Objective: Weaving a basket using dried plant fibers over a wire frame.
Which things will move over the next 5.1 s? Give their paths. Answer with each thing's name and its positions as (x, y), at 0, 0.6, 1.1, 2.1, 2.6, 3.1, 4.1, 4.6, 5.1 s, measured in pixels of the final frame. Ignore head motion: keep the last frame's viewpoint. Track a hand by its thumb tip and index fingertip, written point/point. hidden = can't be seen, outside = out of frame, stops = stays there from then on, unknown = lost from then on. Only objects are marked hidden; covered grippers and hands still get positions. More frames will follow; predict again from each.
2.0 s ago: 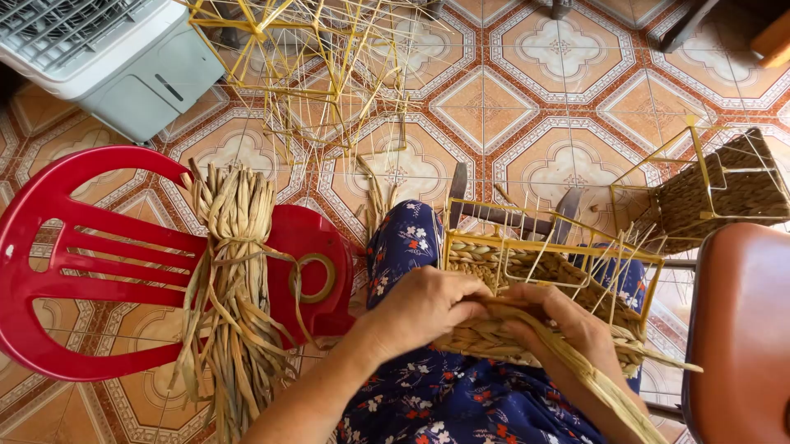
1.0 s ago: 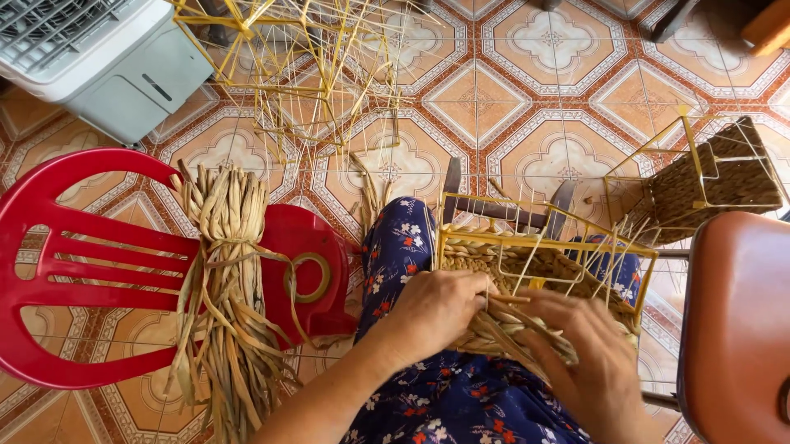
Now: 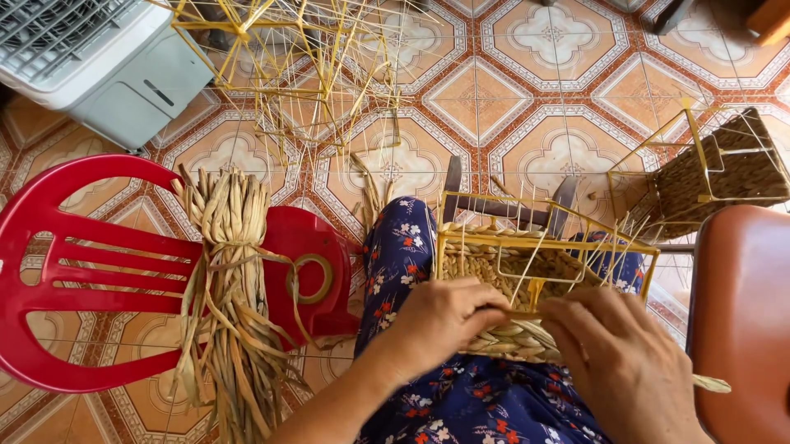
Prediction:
pale dried fiber strand: (543, 318) (538, 346) (579, 372) (606, 308) (613, 307) (626, 271) (463, 342) (463, 342) (589, 354)
left hand: (507, 318)/(506, 307) (490, 297)/(490, 292) (521, 310)/(526, 300) (522, 307)/(513, 302) (519, 311)/(510, 305) (520, 316)/(511, 300) (440, 295)/(438, 281) (440, 294)/(436, 275) (435, 293)/(443, 280)
right hand: (550, 325)/(549, 308) (540, 296)/(537, 296) (569, 332)/(581, 312) (598, 347)/(604, 332) (554, 352)/(553, 329) (546, 306)/(547, 295) (570, 308)/(558, 278) (600, 338)/(591, 314) (589, 372)/(584, 344)

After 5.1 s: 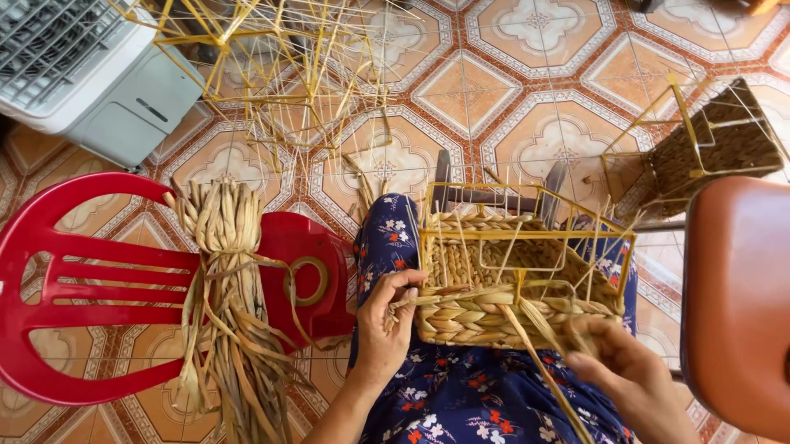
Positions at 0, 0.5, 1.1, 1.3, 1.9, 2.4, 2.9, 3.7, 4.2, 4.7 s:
partly woven basket on yellow wire frame: (521, 271) (512, 268) (512, 268) (512, 271) (510, 272) (506, 272) (508, 274) (536, 259) (547, 256) (556, 253)
tied bundle of dried plant fibers: (227, 294) (227, 294) (227, 294) (227, 294) (227, 294) (227, 294) (227, 294) (222, 301) (239, 287) (270, 288)
pale dried fiber strand: (562, 335) (585, 334) (632, 356) (604, 335) (585, 342) (569, 347) (565, 345) hidden hidden hidden
left hand: (416, 290)/(423, 276) (408, 287)/(414, 273) (465, 308)/(481, 299) (492, 324)/(532, 297) (521, 300)/(520, 288) (535, 293)/(544, 283) (534, 276)/(539, 276) (203, 279)/(204, 271) (271, 277)/(216, 282) (249, 276)/(240, 282)
right hand: (576, 355)/(571, 328) (625, 353)/(613, 356) (594, 381)/(588, 359) (538, 401)/(538, 354) (542, 291)/(546, 282) (589, 306)/(599, 285) (598, 326)/(612, 308) (591, 316)/(598, 314) unknown

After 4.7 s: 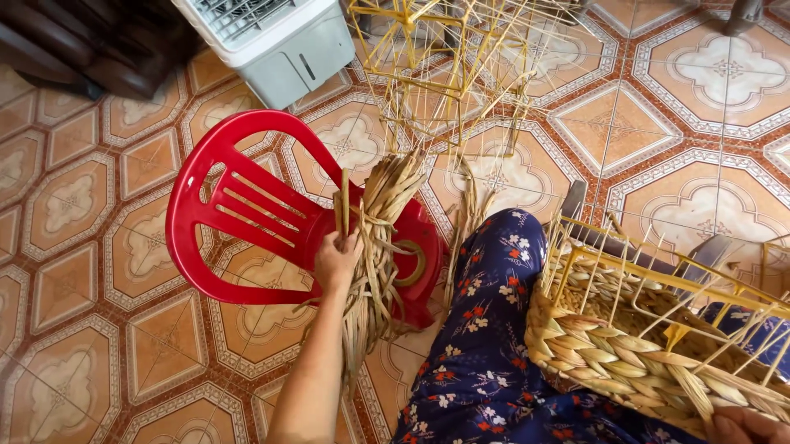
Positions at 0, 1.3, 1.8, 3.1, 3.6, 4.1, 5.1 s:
partly woven basket on yellow wire frame: (660, 335) (687, 355) (677, 343) (688, 348) (657, 342) stops
tied bundle of dried plant fibers: (368, 257) (435, 268) stops
long dried fiber strand: (344, 210) hidden outside outside outside outside outside
left hand: (352, 237)/(341, 239) (681, 388)/(690, 361) (669, 393)/(677, 386) (714, 389)/(710, 379) (693, 377)/(688, 377) (737, 403)/(733, 405) (744, 412)/(717, 399)
right hand: (748, 411)/(746, 411) outside (737, 407)/(746, 394) outside/(789, 439) outside outside/(775, 430) outside

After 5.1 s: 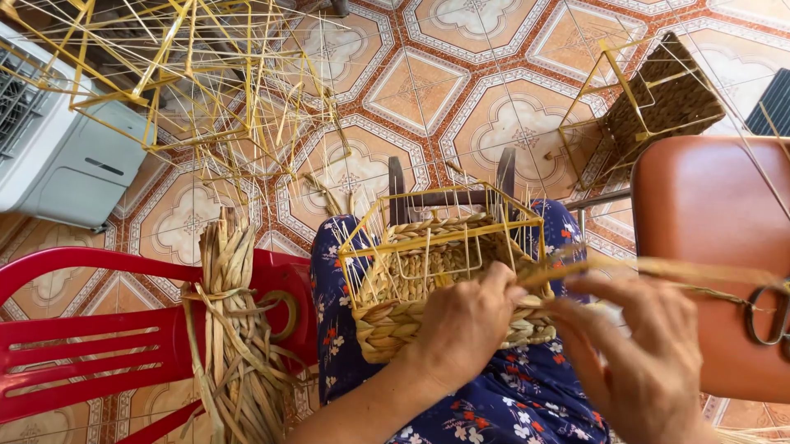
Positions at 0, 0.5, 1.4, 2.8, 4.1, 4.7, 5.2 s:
long dried fiber strand: (642, 265) (643, 272) (602, 295) (563, 189) (583, 259) (498, 197) (495, 342)
left hand: (522, 289)/(505, 290) (503, 282)/(499, 274) (508, 295)/(501, 264) (531, 285)/(520, 282) (478, 290)/(487, 281) (534, 259)/(535, 256) (535, 296)/(539, 268)
right hand: (555, 319)/(559, 295) (578, 273)/(559, 269) (579, 334)/(590, 302) (544, 261)/(545, 253) (671, 239)/(662, 239) (544, 278)/(569, 243) (554, 263)/(550, 256)

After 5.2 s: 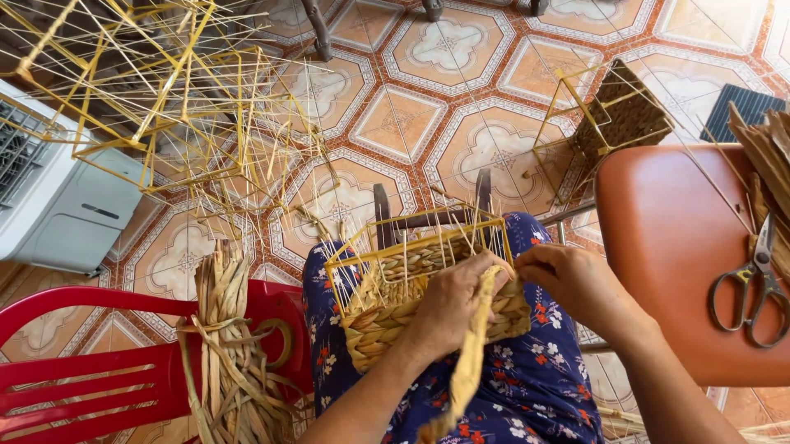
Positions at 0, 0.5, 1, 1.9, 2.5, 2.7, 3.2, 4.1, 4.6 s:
long dried fiber strand: (472, 345) (519, 357) (521, 363) (532, 361) (530, 334) (566, 330) (407, 233) (439, 302) (488, 259)
left hand: (506, 299)/(507, 273) (489, 267)/(497, 258) (498, 260)/(487, 256) (436, 351)/(436, 373) (489, 280)/(494, 268) (507, 285)/(495, 287) (448, 291)/(432, 249) (416, 300)/(433, 313) (478, 270)/(482, 257)
right hand: (524, 269)/(521, 264) (519, 267)/(517, 253) (506, 296)/(511, 249) (517, 300)/(502, 262) (506, 267)/(499, 258) (511, 264)/(507, 254) (491, 277)/(485, 270) (476, 301)/(470, 279) (500, 285)/(499, 275)

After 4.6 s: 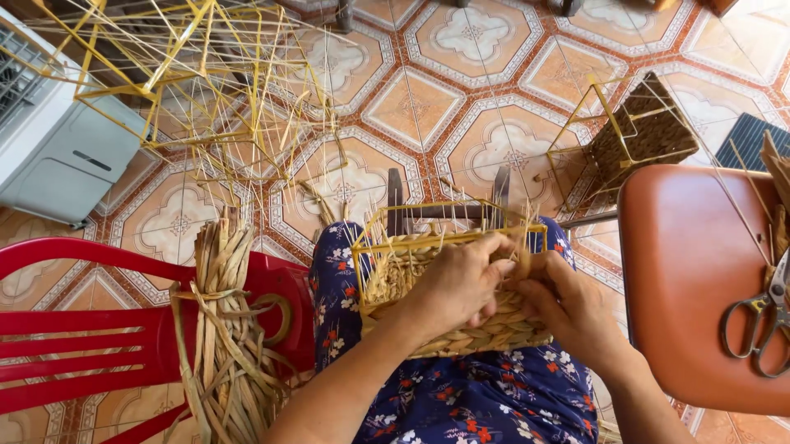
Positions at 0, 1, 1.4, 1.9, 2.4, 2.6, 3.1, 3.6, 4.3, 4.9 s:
long dried fiber strand: (518, 259) (376, 366) (417, 262) (560, 251) (449, 273) (369, 293) (349, 336) hidden hidden hidden
left hand: (511, 268)/(514, 256) (453, 327)/(459, 309) (446, 324)/(430, 293) (485, 264)/(470, 256) (494, 331)/(490, 318) (441, 303)/(431, 288) (436, 328)/(448, 299) (433, 314)/(425, 299) (443, 290)/(442, 280) (448, 288)/(446, 283)
right hand: (527, 285)/(526, 276) (534, 273)/(519, 265) (485, 290)/(484, 276) (507, 288)/(510, 273) (490, 281)/(490, 269) (482, 293)/(476, 282) (514, 268)/(509, 260) (469, 283)/(471, 273) (477, 294)/(464, 278) (466, 296)/(471, 281)

